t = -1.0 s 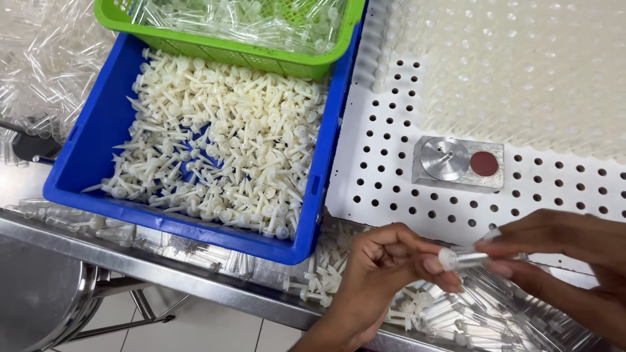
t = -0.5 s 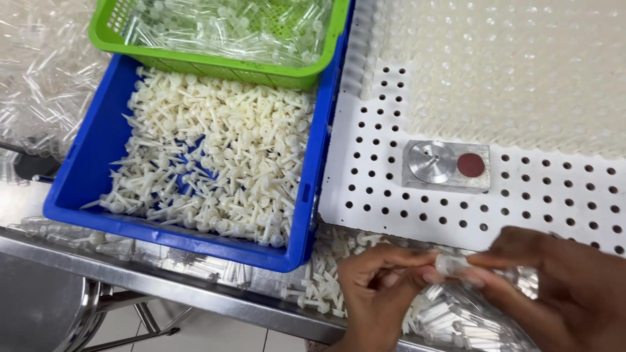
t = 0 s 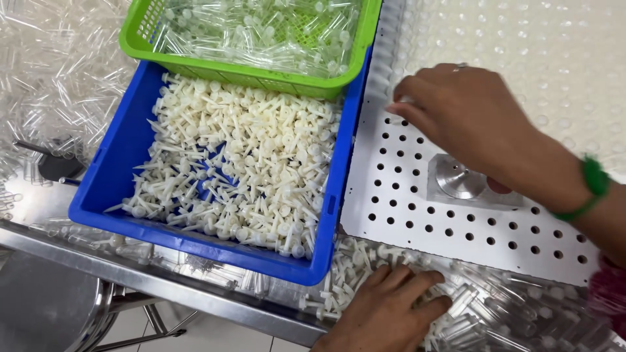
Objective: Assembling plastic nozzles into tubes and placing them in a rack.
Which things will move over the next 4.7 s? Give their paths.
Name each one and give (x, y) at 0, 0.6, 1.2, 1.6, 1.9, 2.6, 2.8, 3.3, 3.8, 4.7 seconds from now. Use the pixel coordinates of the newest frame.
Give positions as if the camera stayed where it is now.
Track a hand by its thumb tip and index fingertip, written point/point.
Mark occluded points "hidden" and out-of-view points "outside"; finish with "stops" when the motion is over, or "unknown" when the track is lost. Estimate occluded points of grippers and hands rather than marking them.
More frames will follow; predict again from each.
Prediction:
white plastic nozzle: hidden hidden (434, 295) (421, 295) (421, 301) (464, 301) (454, 287) hidden hidden hidden
clear plastic tube: hidden hidden (581, 287) (546, 180) (536, 169) (496, 299) (478, 288) (453, 121) hidden hidden
left hand: (427, 322)/(443, 303) (420, 317)/(441, 299) (438, 309)/(434, 285) (432, 308)/(426, 278) (431, 305)/(428, 285) (454, 300)/(455, 298) (450, 293)/(451, 287) (453, 308)/(446, 271) (426, 322)/(439, 302) (461, 335)/(445, 309)
right hand: (396, 115)/(409, 104) (514, 304)/(521, 285) (558, 298)/(559, 274) (541, 198)/(535, 180) (523, 186)/(522, 168) (519, 316)/(498, 291) (492, 302)/(481, 277) (435, 142)/(440, 135) (419, 170)/(434, 127) (567, 315)/(574, 301)

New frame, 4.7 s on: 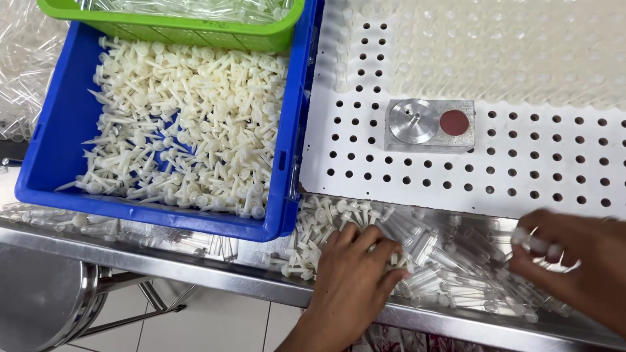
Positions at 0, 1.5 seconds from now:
clear plastic tube: (535, 243) (433, 235)
left hand: (409, 275)/(396, 254) (392, 239)/(399, 235)
right hand: (513, 247)/(521, 234) (456, 247)/(438, 218)

